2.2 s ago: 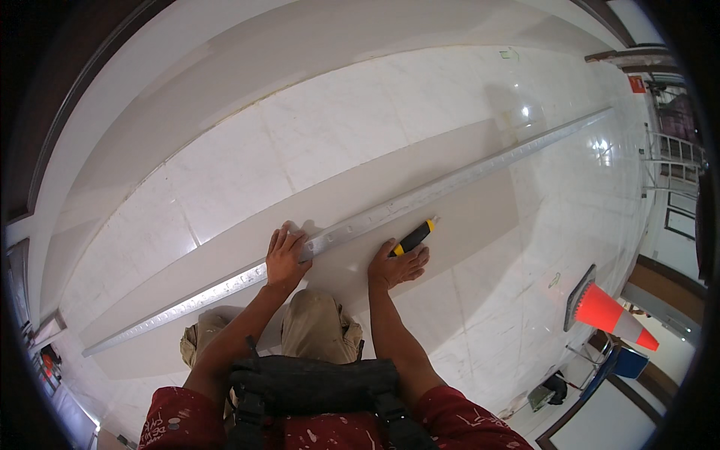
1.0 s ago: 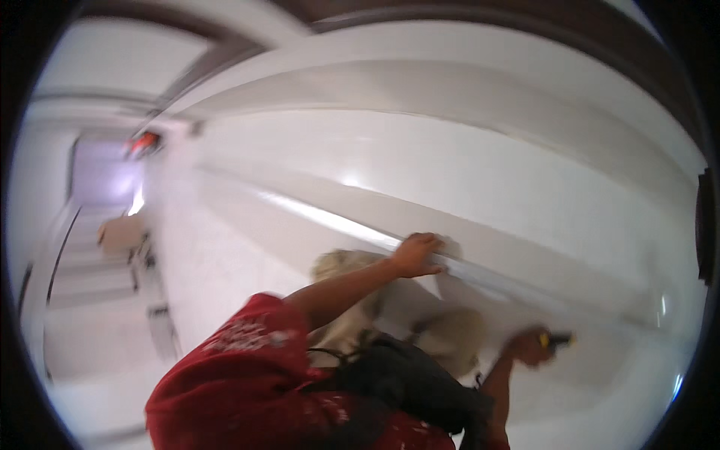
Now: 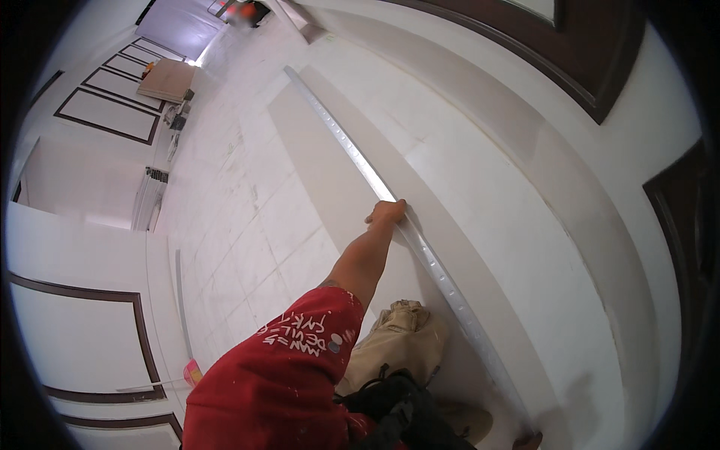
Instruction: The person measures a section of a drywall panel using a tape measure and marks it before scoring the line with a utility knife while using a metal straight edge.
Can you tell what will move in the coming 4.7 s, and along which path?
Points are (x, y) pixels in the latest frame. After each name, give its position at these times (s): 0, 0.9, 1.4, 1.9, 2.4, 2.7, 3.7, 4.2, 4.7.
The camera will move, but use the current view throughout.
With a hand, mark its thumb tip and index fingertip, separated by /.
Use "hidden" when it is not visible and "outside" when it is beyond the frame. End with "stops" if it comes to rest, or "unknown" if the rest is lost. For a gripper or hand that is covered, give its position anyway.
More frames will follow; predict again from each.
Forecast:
long metal straight edge: (428, 256) (426, 254) (427, 254) (469, 346) (475, 352) (460, 342) (441, 301) (423, 255) (425, 257)
left hand: (403, 205)/(385, 210) (400, 207)/(386, 211) (402, 201)/(385, 209) (388, 189)/(374, 192) (379, 172)/(355, 182) unknown
right hand: (545, 433)/(531, 434) (542, 432)/(530, 436) (544, 432)/(531, 434) (533, 429)/(523, 437) (538, 427)/(528, 432) (539, 427)/(530, 433) (539, 418)/(535, 414) (543, 432)/(532, 436) (543, 434)/(532, 436)

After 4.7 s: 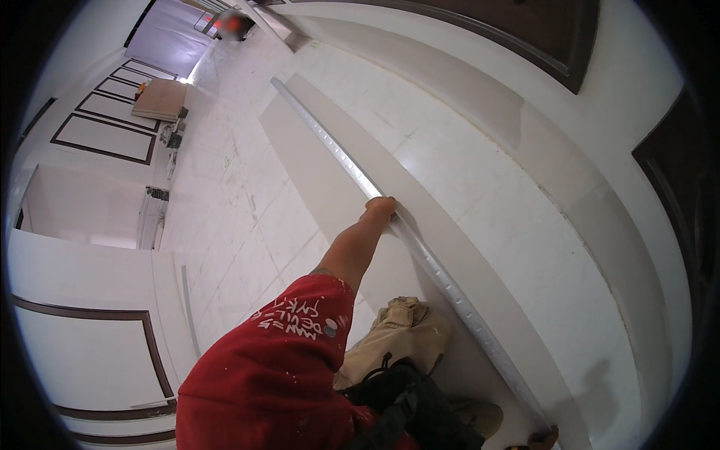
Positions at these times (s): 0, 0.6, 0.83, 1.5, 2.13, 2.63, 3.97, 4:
long metal straight edge: (428, 258) (428, 258) (427, 257) (432, 266) (471, 349) (345, 183) stops
yellow and black utility knife: (518, 447) (518, 447) (518, 447) (518, 447) (518, 447) outside (404, 228) (403, 226)
left hand: (391, 204)/(379, 210) (389, 204)/(381, 209) (389, 203)/(377, 209) (389, 203)/(389, 207) (364, 190)/(353, 196) (377, 203)/(356, 206) (322, 139)/(307, 143) (317, 133)/(303, 138)
right hand: (557, 426)/(546, 429) (558, 426)/(547, 429) (558, 426)/(548, 429) (555, 430)/(549, 429) outside (530, 447)/(528, 447) (448, 278)/(459, 278) (448, 278)/(459, 279)

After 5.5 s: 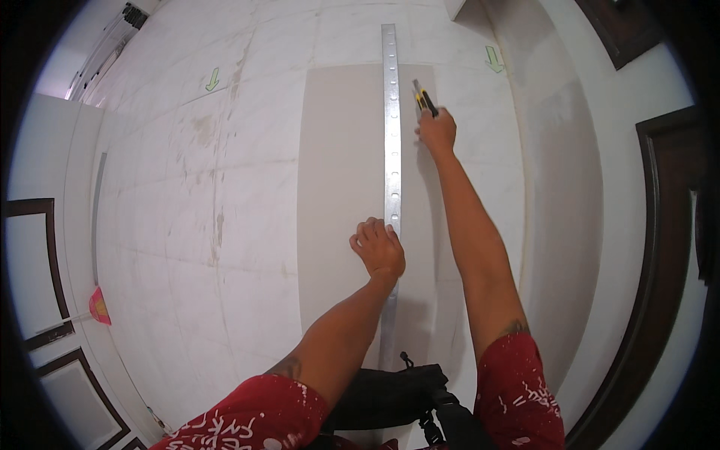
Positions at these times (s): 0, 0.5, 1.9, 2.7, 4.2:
yellow and black utility knife: (425, 102) (405, 72) (404, 110) (401, 191) (410, 233)
left hand: (388, 229)/(382, 223) (392, 231)/(383, 222) (391, 222)/(381, 216) (391, 209)/(384, 186) (378, 244)/(374, 225)
right hand: (424, 110)/(425, 116) (406, 81)/(410, 77) (403, 125)/(410, 117) (391, 207)/(409, 198) (407, 250)/(420, 225)

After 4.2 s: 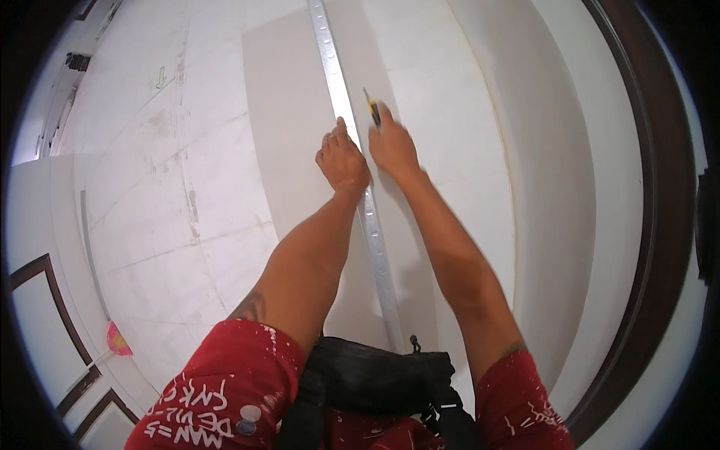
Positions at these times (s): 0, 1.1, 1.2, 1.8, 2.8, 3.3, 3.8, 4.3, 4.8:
yellow and black utility knife: (375, 112) (371, 160) (373, 182) (401, 327) (422, 397) (426, 390) (426, 384) stops
left hand: (348, 140)/(340, 123) (352, 137)/(341, 116) (349, 135)/(339, 114) (341, 134)/(332, 118) (414, 333)/(420, 320) (417, 322)/(423, 309) (417, 318)/(416, 302) (407, 314)/(403, 301) (409, 329)/(393, 318)
right hand: (377, 132)/(385, 108) (376, 185)/(379, 160) (379, 201)/(381, 176) (402, 341)/(408, 322) (410, 395)/(413, 399) (412, 391)/(420, 393) stops

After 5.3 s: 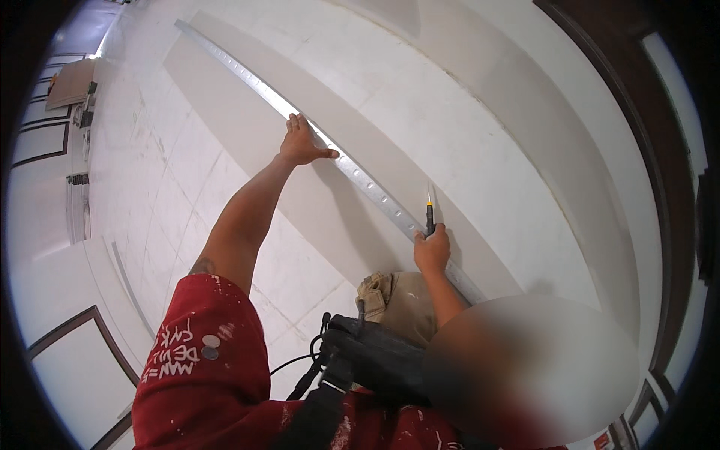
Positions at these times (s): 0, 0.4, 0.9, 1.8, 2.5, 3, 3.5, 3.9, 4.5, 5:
yellow and black utility knife: (430, 217) (332, 113) (285, 93) (333, 130) (499, 313) (497, 302) (488, 291) (484, 286) (475, 286) (523, 349)
right hand: (418, 231)/(433, 228) (335, 125)/(344, 119) (292, 101)/(295, 95) (347, 150)/(349, 137) (501, 327)/(508, 318) (483, 309)/(492, 308) (477, 302)/(489, 299) (477, 295)/(487, 291) (484, 298)/(482, 291) (527, 359)/(528, 353)

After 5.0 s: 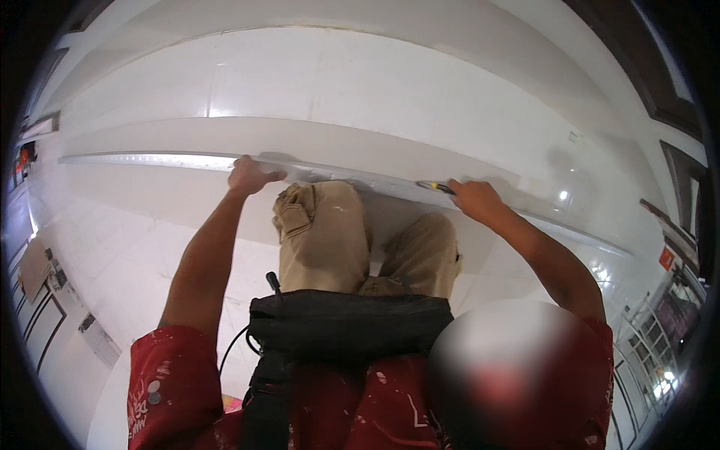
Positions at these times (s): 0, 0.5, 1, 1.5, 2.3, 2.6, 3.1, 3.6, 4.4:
long metal straight edge: (304, 171) (304, 171) (304, 171) (304, 171) (265, 169) (192, 162) (176, 130) (217, 74) (217, 74)
yellow and black utility knife: (443, 188) (554, 211) (391, 175) (508, 205) (449, 199) (398, 159) (413, 135) (434, 70) (365, 101)
left hand: (284, 176)/(250, 162) (276, 175)/(246, 159) (273, 177)/(251, 161) (273, 173)/(247, 157) (285, 169)/(257, 152) (250, 143)/(234, 148) (229, 107)/(215, 111) (241, 151)/(234, 135) (250, 120)/(240, 84)
right hand: (457, 196)/(454, 189) (558, 221)/(560, 212) (403, 188)/(405, 178) (516, 213)/(519, 207) (444, 204)/(455, 188) (389, 172)/(404, 152) (402, 151)/(416, 132) (428, 79)/(439, 69) (351, 119)/(377, 95)

